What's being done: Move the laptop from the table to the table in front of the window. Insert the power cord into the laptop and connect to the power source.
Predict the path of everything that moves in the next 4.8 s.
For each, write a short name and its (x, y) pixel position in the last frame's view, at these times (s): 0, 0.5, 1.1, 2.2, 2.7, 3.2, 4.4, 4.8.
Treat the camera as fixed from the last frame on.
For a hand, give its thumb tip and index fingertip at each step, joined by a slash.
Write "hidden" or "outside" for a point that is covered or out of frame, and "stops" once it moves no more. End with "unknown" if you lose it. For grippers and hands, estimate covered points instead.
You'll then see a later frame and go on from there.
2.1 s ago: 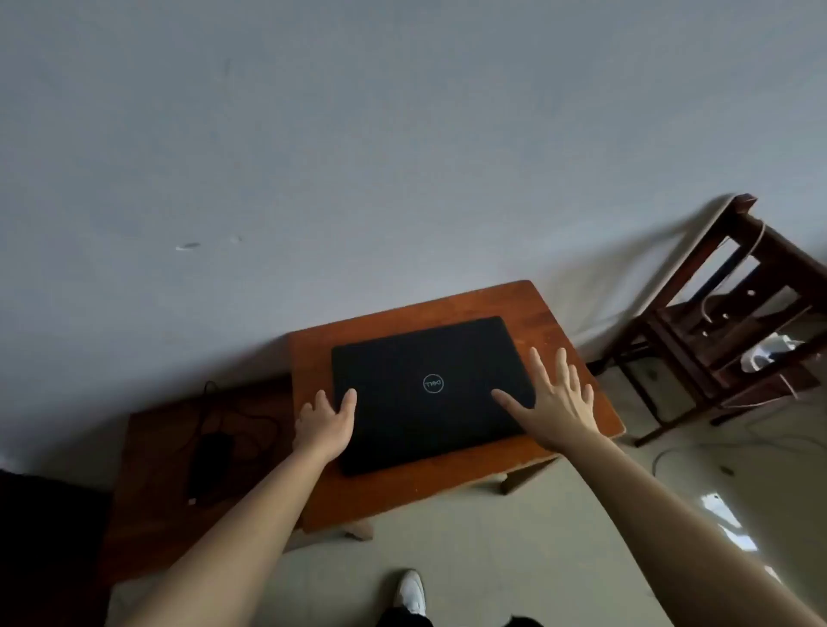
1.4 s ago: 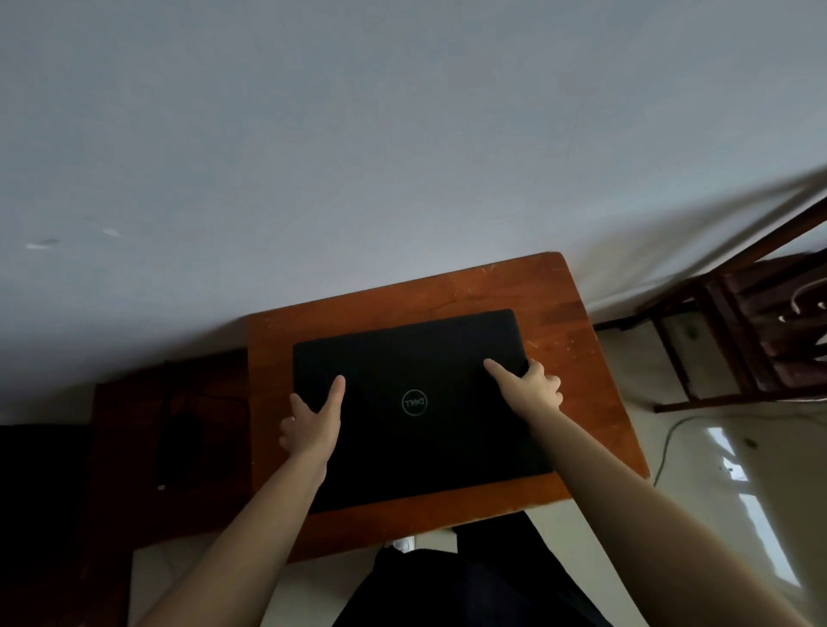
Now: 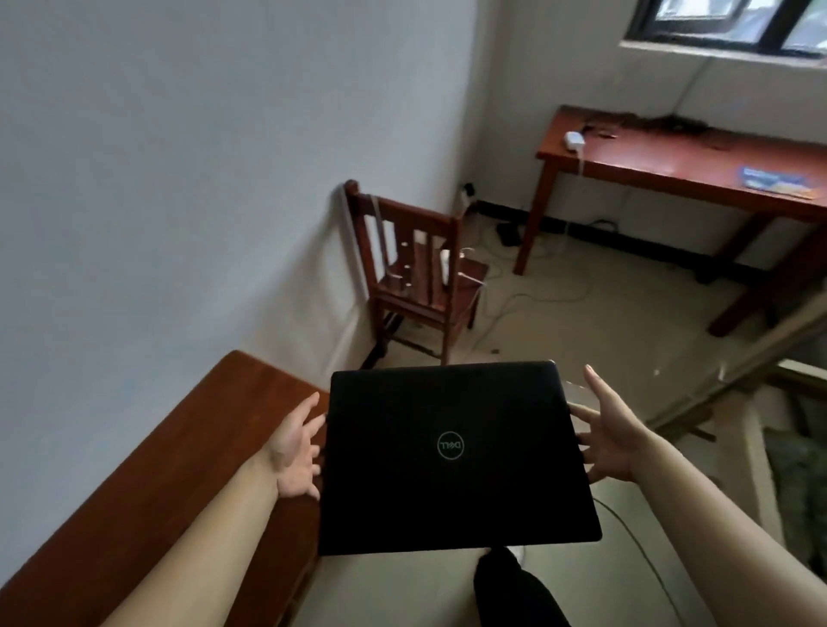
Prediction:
black Dell laptop: (452, 454) (616, 319) (662, 216) (712, 132) (688, 143) (678, 156) stops
left hand: (316, 393)/(330, 414) (521, 253)/(513, 280) (594, 165)/(588, 189) (666, 97)/(655, 123) (651, 118)/(654, 122) (646, 123)/(635, 146) (667, 118)/(656, 113) (643, 118)/(628, 113)
right hand: (583, 367)/(554, 405) (760, 256)/(709, 297) (777, 168)/(735, 203) (781, 101)/(763, 115) (743, 122)/(722, 141) (732, 127)/(722, 158) (720, 135)/(728, 132) (687, 131)/(689, 128)

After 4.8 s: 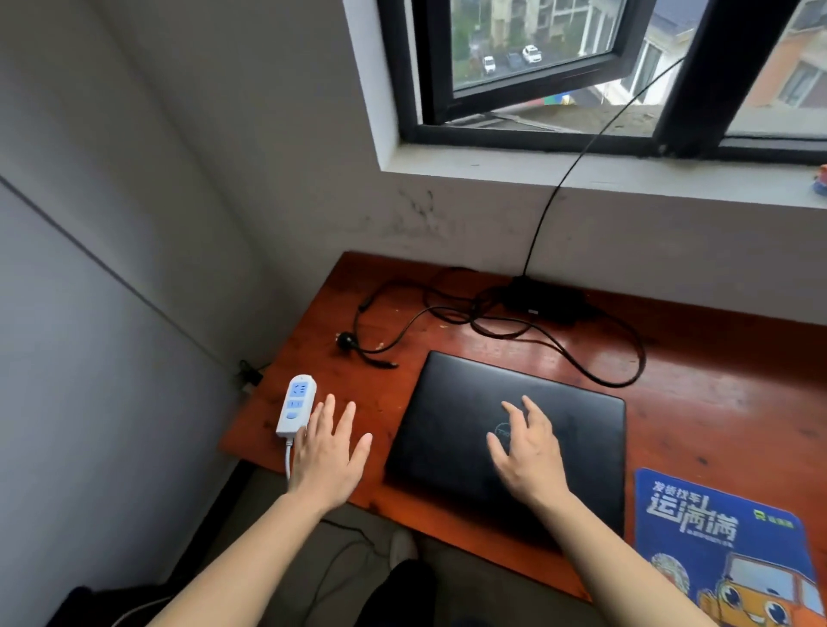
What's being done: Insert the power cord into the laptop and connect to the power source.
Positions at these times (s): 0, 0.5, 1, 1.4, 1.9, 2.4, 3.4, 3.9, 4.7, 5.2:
black laptop power cord with adapter: (476, 310) (476, 310) (468, 310) (467, 312) (465, 308) (462, 305) (455, 304) (439, 310) (434, 301) (426, 302)
white power strip with blue sockets: (296, 406) (296, 406) (296, 406) (296, 406) (296, 406) (296, 406) (296, 406) (299, 405) (312, 370) (318, 370)
left hand: (365, 431)/(348, 398) (352, 394)/(343, 369) (373, 369)/(386, 358) (399, 369)/(411, 361) (403, 358)/(412, 354) (404, 360)/(414, 355) (359, 370)/(360, 349) (308, 420)/(268, 401) (316, 391)/(295, 375) (319, 391)/(299, 368)
right hand: (490, 434)/(506, 403) (425, 387)/(441, 363) (414, 427)/(448, 361) (413, 426)/(448, 365) (410, 425)/(448, 365) (410, 425)/(447, 364) (419, 389)/(444, 361) (346, 367)/(364, 361) (345, 360)/(346, 368) (334, 377)/(345, 367)

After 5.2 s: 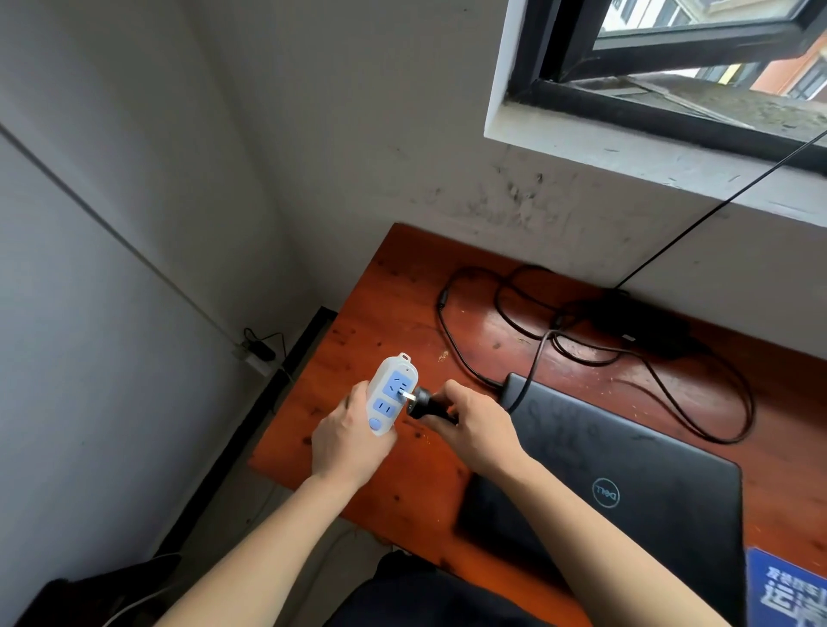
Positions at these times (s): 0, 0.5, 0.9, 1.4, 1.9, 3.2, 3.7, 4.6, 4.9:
white power strip with blue sockets: (389, 396) (386, 398) (386, 394) (392, 395) (398, 395) (383, 405) (391, 395) (382, 389) (383, 376)
left hand: (392, 426)/(368, 392) (389, 433)/(364, 408) (392, 433)/(364, 407) (384, 439)/(370, 404) (387, 437)/(376, 409) (379, 359)/(397, 372) (389, 346)/(412, 390) (377, 356)/(376, 385) (404, 376)/(374, 366)
right hand: (422, 418)/(437, 406) (418, 412)/(423, 396) (420, 406)/(431, 407) (421, 403)/(437, 403) (426, 398)/(441, 399) (422, 401)/(433, 411) (422, 385)/(433, 389) (473, 444)/(496, 386) (474, 459)/(499, 402)

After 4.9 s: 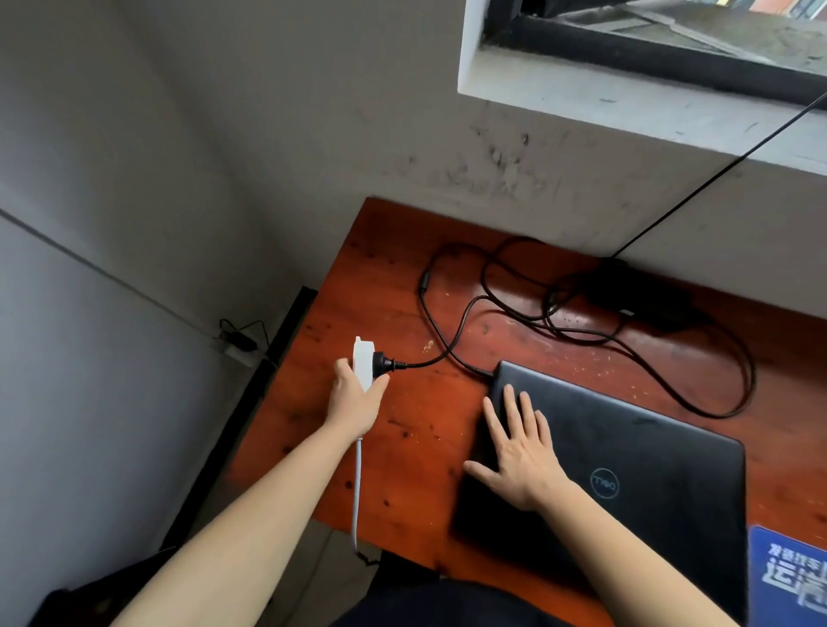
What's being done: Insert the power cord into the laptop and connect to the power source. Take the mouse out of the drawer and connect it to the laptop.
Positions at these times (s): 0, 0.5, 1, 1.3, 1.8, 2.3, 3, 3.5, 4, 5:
left hand: (385, 375)/(352, 365) (388, 383)/(341, 350) (369, 377)/(331, 335) (304, 474)/(224, 424) unknown
right hand: (465, 459)/(490, 394) (468, 455)/(488, 396) (497, 390)/(513, 339) (457, 406)/(470, 327) outside unknown

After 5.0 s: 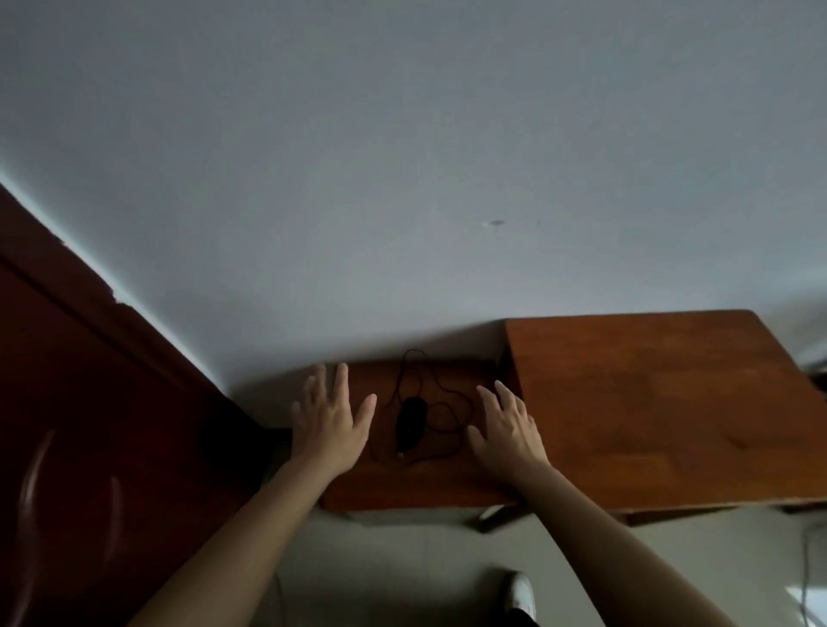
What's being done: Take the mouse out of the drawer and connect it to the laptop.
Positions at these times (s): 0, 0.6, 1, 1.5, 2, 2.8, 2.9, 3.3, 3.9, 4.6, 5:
black wired mouse: (411, 423) (411, 423) (411, 423) (411, 423) (411, 423) (414, 415) (414, 415) (396, 475) (476, 455) outside outside
left hand: (371, 396)/(339, 363) (365, 508)/(328, 524) (369, 488)/(344, 495) (368, 487)/(352, 494) (370, 488)/(352, 492) (425, 420)/(406, 406) (427, 425)/(409, 412) (408, 496)/(391, 473) (495, 493)/(481, 456) outside outside
right hand: (470, 426)/(483, 385) (455, 541)/(474, 528) (463, 518)/(492, 498) (456, 515)/(482, 498) (458, 448)/(512, 508) unknown

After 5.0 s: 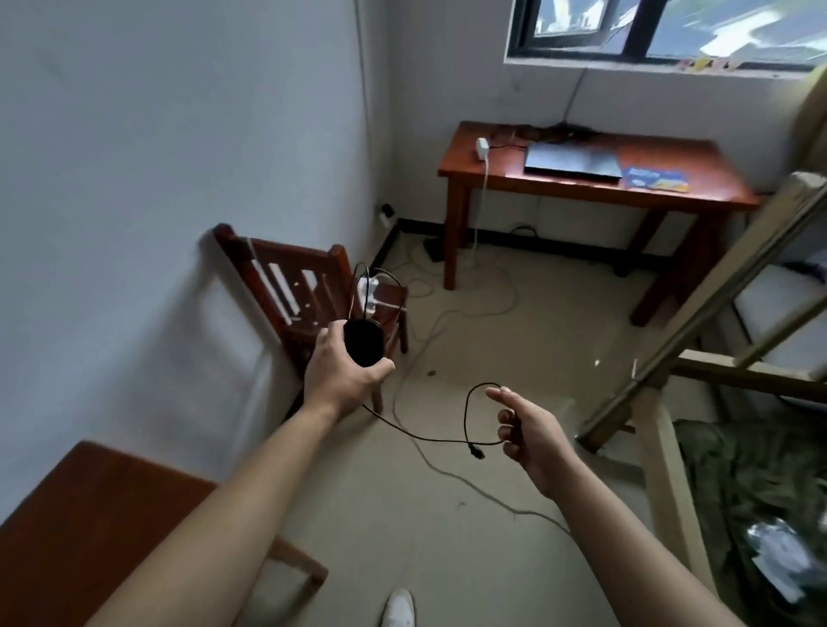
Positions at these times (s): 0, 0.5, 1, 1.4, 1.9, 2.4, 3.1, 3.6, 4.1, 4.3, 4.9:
black wired mouse: (363, 344) (501, 213) (567, 135) (599, 113) (636, 60) (681, 46) (659, 131) (659, 159) stops
left hand: (391, 359)/(359, 331) (513, 230)/(498, 208) (577, 143)/(555, 136) (608, 121)/(587, 118) (646, 69)/(629, 57) (689, 54)/(674, 48) (664, 140)/(645, 138) (664, 167)/(640, 165) (652, 157)/(631, 160) (652, 131)/(636, 123) (625, 104)/(624, 107)
right hand: (496, 393)/(484, 397) (588, 277)/(577, 276) (648, 162)/(639, 167) (678, 133)/(671, 137) (733, 61)/(729, 61) (768, 29)/(766, 27) (703, 133)/(703, 134) (697, 148)/(693, 153) (698, 123)/(694, 125) (696, 103)/(692, 101) (672, 114)/(674, 119)

